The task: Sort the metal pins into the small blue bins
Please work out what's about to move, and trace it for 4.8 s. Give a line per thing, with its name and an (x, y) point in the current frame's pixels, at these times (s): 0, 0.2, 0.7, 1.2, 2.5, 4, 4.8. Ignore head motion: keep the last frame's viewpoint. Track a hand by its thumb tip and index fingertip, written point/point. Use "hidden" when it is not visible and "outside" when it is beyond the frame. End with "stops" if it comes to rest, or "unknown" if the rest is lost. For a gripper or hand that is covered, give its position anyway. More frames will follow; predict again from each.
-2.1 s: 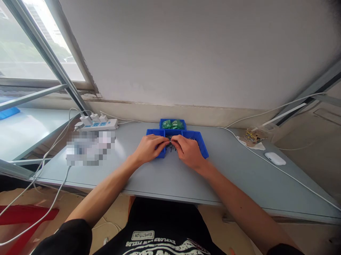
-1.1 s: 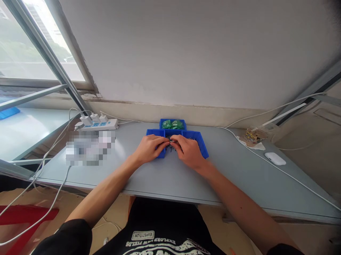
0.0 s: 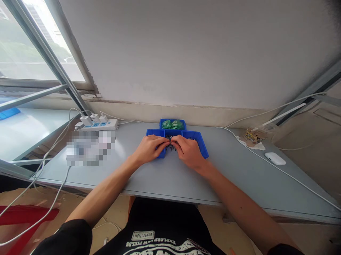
right hand: (172, 142)/(170, 142) (172, 142)/(170, 143) (172, 142)/(170, 141) (172, 142)/(170, 142) (173, 141)/(173, 145) (176, 151)/(174, 152) (173, 153)/(172, 154)

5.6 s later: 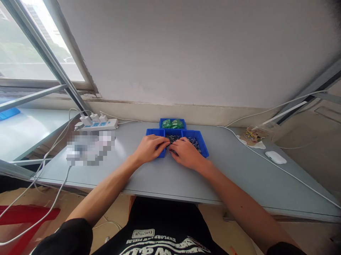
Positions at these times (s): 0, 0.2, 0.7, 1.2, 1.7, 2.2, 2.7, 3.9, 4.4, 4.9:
right hand: (171, 150)/(171, 153) (171, 149)/(171, 152) (173, 142)/(170, 143) (176, 141)/(172, 141) (177, 138)/(175, 140) (175, 139)/(176, 145) (174, 140)/(178, 148) (172, 142)/(173, 144) (173, 140)/(170, 141) (172, 141)/(170, 142)

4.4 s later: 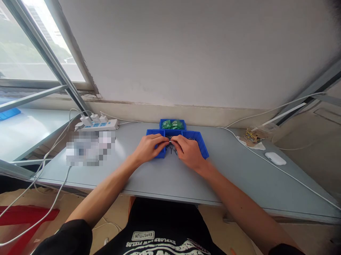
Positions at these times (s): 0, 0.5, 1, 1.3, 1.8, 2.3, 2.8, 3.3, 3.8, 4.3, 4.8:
right hand: (173, 141)/(170, 141) (172, 142)/(170, 143) (172, 142)/(170, 143) (173, 142)/(170, 144) (172, 142)/(170, 144) (172, 143)/(172, 146) (172, 143)/(174, 148) (173, 141)/(171, 143) (174, 139)/(174, 144) (184, 134)/(179, 136) (180, 135)/(180, 139)

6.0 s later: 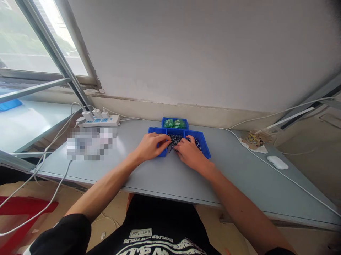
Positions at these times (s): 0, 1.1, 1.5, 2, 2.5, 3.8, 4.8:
right hand: (179, 150)/(176, 153) (179, 139)/(172, 139) (176, 140)/(174, 139) (178, 139)/(176, 141) (175, 142)/(180, 150) (174, 142)/(172, 143) (175, 141)/(175, 144)

